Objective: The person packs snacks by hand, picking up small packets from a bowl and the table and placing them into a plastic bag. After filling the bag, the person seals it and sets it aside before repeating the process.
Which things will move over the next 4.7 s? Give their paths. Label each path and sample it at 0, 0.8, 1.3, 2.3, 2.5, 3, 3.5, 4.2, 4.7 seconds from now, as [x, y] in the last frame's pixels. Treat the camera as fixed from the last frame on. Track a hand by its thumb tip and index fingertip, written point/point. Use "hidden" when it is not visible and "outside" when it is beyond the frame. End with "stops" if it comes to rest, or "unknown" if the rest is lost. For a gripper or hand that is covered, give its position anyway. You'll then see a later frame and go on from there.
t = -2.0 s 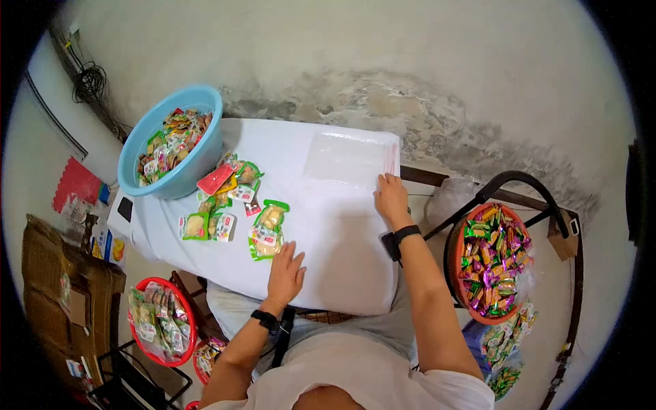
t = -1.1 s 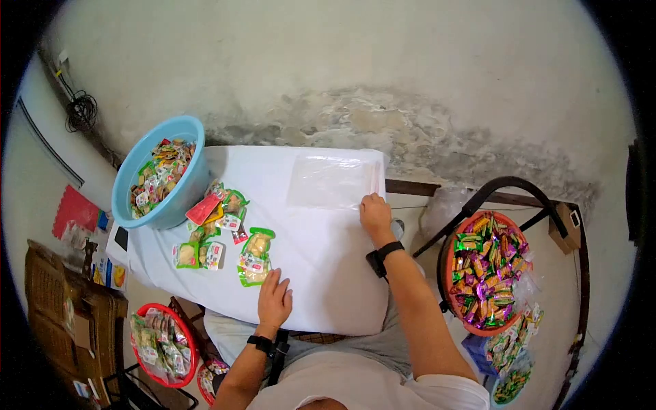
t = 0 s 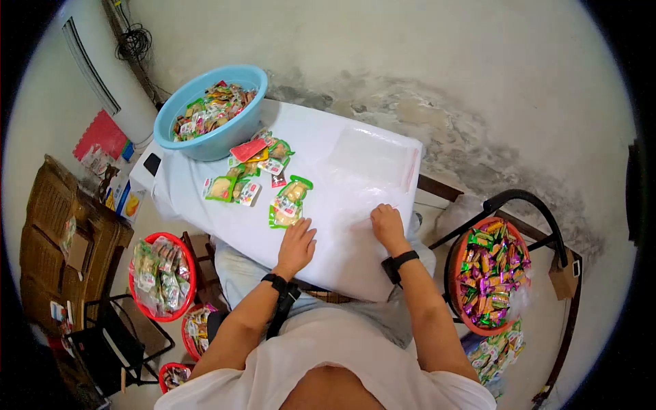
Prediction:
clear plastic zip bag: [359, 187] [357, 199] [350, 201] [352, 181] [352, 171] [348, 187] [358, 191] [355, 198] [354, 201]
green snack packet with white label: [292, 196] [292, 196] [292, 196] [292, 196] [292, 196] [292, 196] [292, 196] [295, 194] [299, 236]
green snack packet with red dot: [284, 218] [284, 218] [284, 218] [284, 218] [284, 218] [284, 218] [284, 218] [293, 219] [300, 220]
left hand: [313, 240]/[314, 229] [336, 224]/[337, 220] [329, 222]/[336, 223] [337, 183]/[336, 177] [338, 201]/[336, 201] [339, 214]/[333, 197] [355, 233]/[361, 210] [286, 199]/[277, 194] [283, 224]/[284, 220]
right hand: [375, 219]/[373, 215] [344, 220]/[346, 219] [348, 219]/[349, 218] [370, 192]/[372, 187] [368, 207]/[368, 203] [369, 206]/[374, 205] [359, 220]/[361, 218] stops

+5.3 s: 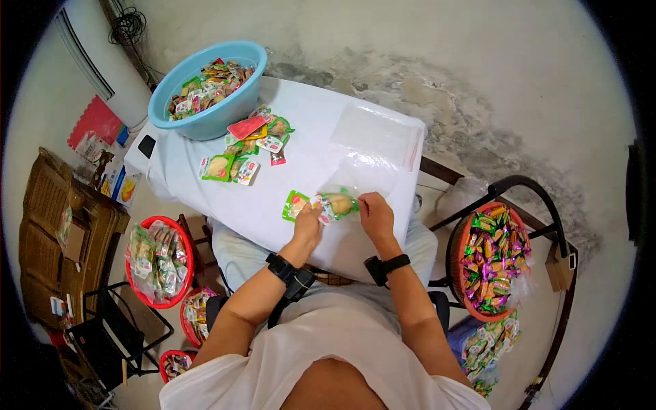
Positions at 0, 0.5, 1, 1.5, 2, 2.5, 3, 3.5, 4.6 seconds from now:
clear plastic zip bag: [359, 181] [370, 182] [372, 171] [367, 172] [376, 185] [372, 185] [358, 185] [372, 184] [374, 196]
green snack packet with white label: [334, 206] [349, 204] [375, 184] [368, 177] [380, 188] [379, 181] [372, 183] [387, 191] [382, 186]
left hand: [319, 200]/[323, 194] [341, 206]/[342, 200] [356, 189]/[364, 188] [355, 180]/[363, 178] [370, 194]/[374, 187] [383, 205]/[385, 186] [368, 191]/[368, 181] [370, 190]/[363, 182] [364, 191]/[365, 179]
right hand: [361, 199]/[363, 198] [351, 205]/[353, 204] [351, 204]/[354, 199] [367, 196]/[378, 179] [332, 211]/[338, 209] [369, 184]/[382, 167] [371, 194]/[357, 195] [381, 198]/[363, 198] [381, 189]/[372, 189]

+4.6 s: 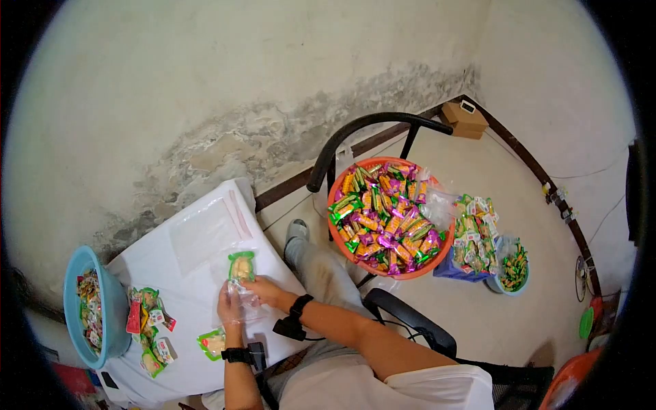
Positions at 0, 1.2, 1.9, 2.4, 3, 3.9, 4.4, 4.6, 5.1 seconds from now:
clear plastic zip bag: [244, 285] [232, 290] [222, 294] [219, 303] [218, 291] [218, 298] [221, 306] stops
green snack packet with white label: [241, 272] [239, 263] [229, 277] [223, 284] [224, 274] [222, 283] stops
green snack packet with red dot: [213, 344] [213, 344] [220, 343] [237, 353] [232, 285] [221, 277] [208, 291] stops
small red and white sachet: [169, 323] [169, 323] [169, 323] [169, 323] [169, 323] [169, 323] [169, 323] [168, 321] [219, 351]
left hand: [234, 290]/[226, 279] [258, 335]/[243, 322] [213, 348]/[200, 344] [225, 362]/[228, 358] [227, 299]/[228, 294] [256, 308]/[252, 298] [173, 323]/[161, 327] [169, 317]/[162, 324] [215, 357]/[217, 345]
right hand: [240, 279]/[238, 281] [246, 279]/[243, 271] [243, 313]/[235, 306] [230, 317]/[229, 315] [235, 320]/[228, 316] [241, 317]/[233, 314] [245, 331]/[240, 328] [246, 331]/[241, 330] [236, 331]/[232, 325]

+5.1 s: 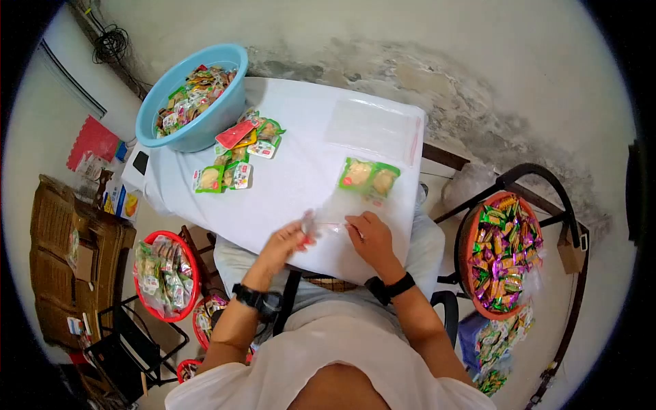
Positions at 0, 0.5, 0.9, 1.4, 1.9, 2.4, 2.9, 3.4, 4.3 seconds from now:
clear plastic zip bag: [359, 193] [362, 192] [356, 186] [343, 204] [340, 190] [343, 188] [345, 190] [346, 193] [351, 196]
green snack packet with white label: [381, 183] [384, 181] [378, 179] [372, 202] [369, 192] [369, 190] [370, 189] [371, 194] [381, 190]
green snack packet with red dot: [357, 174] [358, 173] [359, 166] [351, 187] [351, 172] [352, 172] [353, 171] [353, 173] [358, 172]
small red and white sachet: [308, 227] [362, 199] [360, 179] [343, 200] [340, 185] [342, 182] [344, 180] [344, 184] [353, 176]
small dark brown sachet: hidden hidden hidden hidden hidden hidden [268, 144] [283, 182] [362, 194]
left hand: [304, 229]/[311, 220] [368, 202]/[366, 192] [361, 184]/[355, 172] [339, 226]/[355, 206] [333, 240]/[337, 227] [282, 174]/[279, 157] [266, 145]/[263, 140] [286, 191]/[284, 179] [364, 197]/[363, 182]
right hand: [348, 226]/[351, 218] [351, 226]/[349, 216] [350, 223]/[349, 216] [342, 227]/[341, 221] [336, 219]/[336, 214] [341, 221]/[341, 218] [346, 220]/[347, 216] [344, 223]/[345, 219] [336, 232]/[336, 223]

